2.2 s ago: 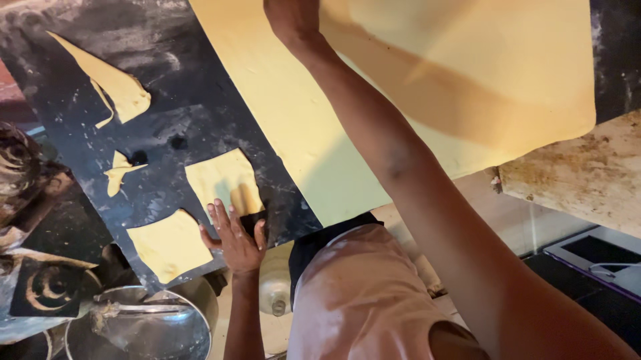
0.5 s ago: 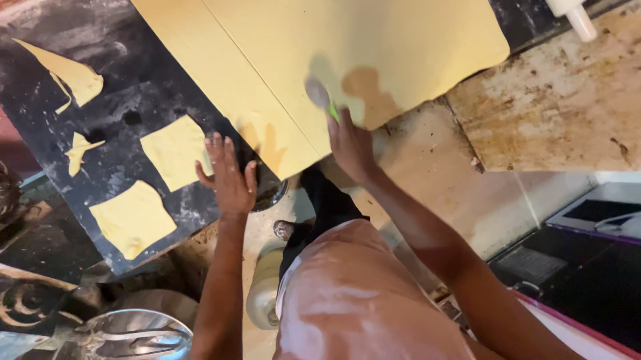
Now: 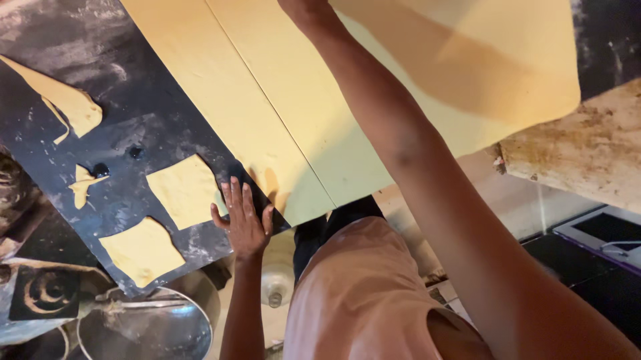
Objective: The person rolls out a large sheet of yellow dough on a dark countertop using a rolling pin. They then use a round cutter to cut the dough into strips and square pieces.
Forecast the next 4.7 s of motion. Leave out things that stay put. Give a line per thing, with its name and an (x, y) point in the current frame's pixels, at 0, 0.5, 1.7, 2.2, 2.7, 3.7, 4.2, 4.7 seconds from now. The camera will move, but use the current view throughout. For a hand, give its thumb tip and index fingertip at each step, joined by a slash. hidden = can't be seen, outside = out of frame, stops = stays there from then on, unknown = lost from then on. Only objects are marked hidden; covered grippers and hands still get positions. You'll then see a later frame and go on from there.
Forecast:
round wheel cutter with green handle: hidden hidden (380, 128) hidden hidden (445, 144) hidden hidden
left hand: (267, 203)/(242, 182) (268, 204)/(246, 183) (274, 219)/(250, 198) (270, 231)/(244, 213) (272, 225)/(246, 206) (268, 225)/(240, 206) (256, 241)/(223, 225) (263, 239)/(232, 222)

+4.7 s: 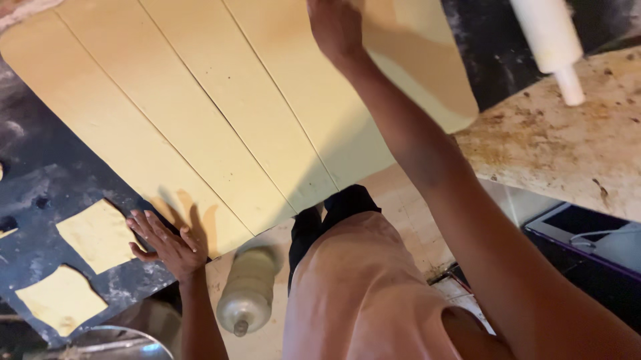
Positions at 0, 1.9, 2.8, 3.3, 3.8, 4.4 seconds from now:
round wheel cutter with green handle: hidden hidden (466, 108) hidden hidden (470, 95)
left hand: (181, 226)/(146, 212) (231, 229)/(196, 222) (273, 177)/(247, 153) (267, 177)/(243, 154) (266, 173)/(245, 149) (274, 170)/(252, 144)

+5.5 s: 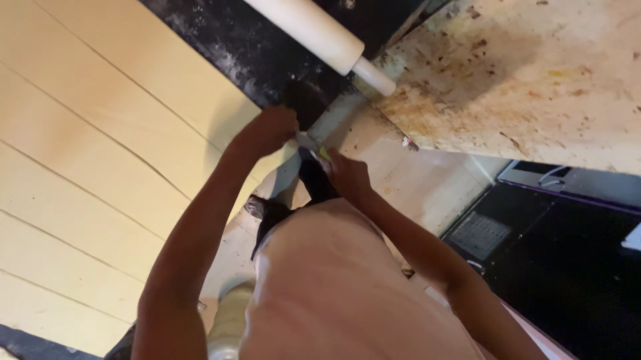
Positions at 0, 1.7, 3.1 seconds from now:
round wheel cutter with green handle: (314, 148) (92, 231) (108, 316)
right hand: (322, 159)/(331, 155) (109, 238)/(112, 235) (118, 310)/(115, 295)

